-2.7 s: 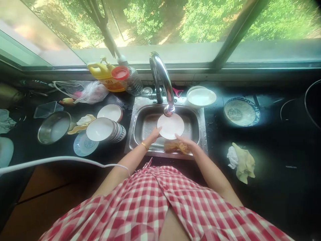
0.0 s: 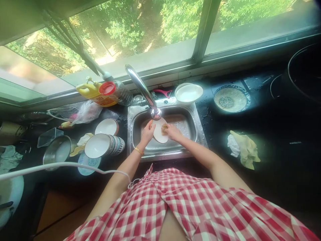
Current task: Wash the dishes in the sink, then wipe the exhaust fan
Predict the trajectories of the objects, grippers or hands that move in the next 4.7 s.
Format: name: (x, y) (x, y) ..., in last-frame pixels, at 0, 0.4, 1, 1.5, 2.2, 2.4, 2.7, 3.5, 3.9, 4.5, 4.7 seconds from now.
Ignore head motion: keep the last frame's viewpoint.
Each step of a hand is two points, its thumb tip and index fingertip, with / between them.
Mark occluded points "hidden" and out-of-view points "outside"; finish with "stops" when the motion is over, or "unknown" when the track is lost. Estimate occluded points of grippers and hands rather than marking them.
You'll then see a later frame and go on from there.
orange bowl with white inside: (160, 131) (158, 132) (163, 125) (160, 126) (164, 130) (164, 125) (157, 122) (158, 126) (161, 133) (165, 129) (167, 132)
yellow-brown dish sponge: (165, 129) (162, 132) (174, 129) (163, 124) (174, 123) (177, 123) (166, 120) (169, 122) (153, 121) (174, 121) (169, 113)
left hand: (155, 124)/(153, 121) (152, 124)/(150, 121) (161, 129)/(161, 120) (158, 118)/(163, 117) (161, 123)/(163, 122) (154, 118)/(158, 116) (150, 118)/(156, 114) (149, 122)/(154, 117) (158, 126)/(159, 123) (154, 122)/(159, 119) (160, 121)/(167, 123)
right hand: (164, 133)/(162, 134) (163, 136)/(161, 137) (170, 122)/(169, 118) (161, 133)/(158, 129) (159, 114)/(157, 114) (171, 110)/(168, 109) (163, 129)/(164, 120) (171, 122)/(170, 116) (155, 122)/(153, 117) (171, 116)/(169, 116) (167, 116)/(166, 111)

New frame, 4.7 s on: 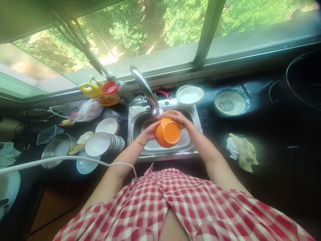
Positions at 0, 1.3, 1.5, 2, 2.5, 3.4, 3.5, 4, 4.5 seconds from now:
orange bowl with white inside: (168, 133) (159, 128) (157, 126) (165, 124) (160, 126) (166, 128) (162, 122) (159, 120) (163, 128)
yellow-brown dish sponge: (170, 114) (164, 123) (163, 125) (171, 117) (170, 119) (174, 124) (175, 125) hidden hidden
left hand: (161, 122)/(167, 124) (152, 123)/(157, 119) (151, 121)/(157, 118) (159, 118)/(163, 115) (153, 119)/(158, 116) (161, 121)/(164, 120) (157, 118)/(160, 116) (166, 132)/(168, 126) (156, 133)/(155, 123)

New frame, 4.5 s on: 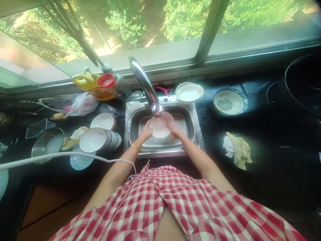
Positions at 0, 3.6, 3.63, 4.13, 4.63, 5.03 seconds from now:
orange bowl with white inside: (161, 125) (102, 122) stops
yellow-brown dish sponge: hidden (154, 119) (153, 119) (152, 124) (152, 129) (149, 118)
large blue-patterned bowl: (230, 102) (161, 126) (161, 126) (163, 126) (158, 124) (162, 125)
right hand: (166, 123)/(166, 124) (153, 121)/(151, 120) (152, 124)/(150, 124) unknown

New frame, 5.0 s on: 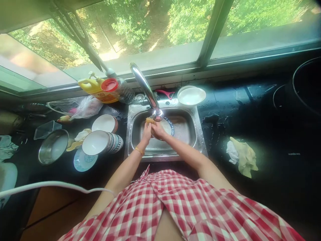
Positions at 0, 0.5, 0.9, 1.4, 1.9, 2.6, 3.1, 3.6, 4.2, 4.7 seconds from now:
yellow-brown dish sponge: (150, 121) (175, 121) (179, 113) (162, 125) (152, 117) (155, 122) (164, 124) (169, 124) (174, 124) (166, 124)
large blue-patterned bowl: (164, 128) (160, 127) (165, 119) (166, 124) (161, 130) (160, 131) (154, 122) (158, 128) (162, 131) (157, 127)
left hand: (151, 122)/(151, 119) (152, 126)/(150, 122) (166, 133)/(168, 126) (160, 116)/(164, 114) (157, 120)/(159, 119) (154, 118)/(156, 117) (145, 117)/(150, 114) (145, 120)/(151, 117) (153, 122)/(157, 121) (148, 119)/(153, 116)
right hand: (153, 125)/(150, 124) (172, 116)/(170, 116) (174, 116)/(176, 112) (160, 132)/(160, 123) (153, 121)/(152, 117) (155, 123)/(153, 119) (161, 127)/(162, 120) unknown

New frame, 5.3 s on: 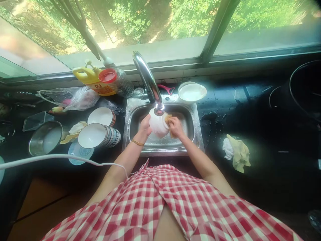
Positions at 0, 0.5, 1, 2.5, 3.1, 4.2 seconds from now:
yellow-brown dish sponge: (170, 124) (176, 123) hidden hidden (180, 120) (180, 120)
large blue-patterned bowl: (159, 123) (164, 124) (160, 121) (164, 124) (160, 124) (165, 124)
left hand: (151, 112)/(156, 111) (161, 115)/(162, 115) (169, 132)/(171, 130) (153, 118)/(153, 115) (156, 122)/(154, 118) (144, 101)/(138, 93)
right hand: (168, 122)/(164, 120) (170, 109)/(167, 115) (167, 121)/(167, 122) unknown

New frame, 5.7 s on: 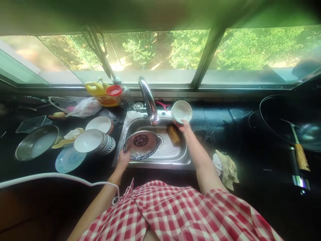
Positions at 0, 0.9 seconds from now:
plain white bowl: (183, 112) (187, 170)
left hand: (132, 145)/(131, 145) (139, 155)/(138, 153)

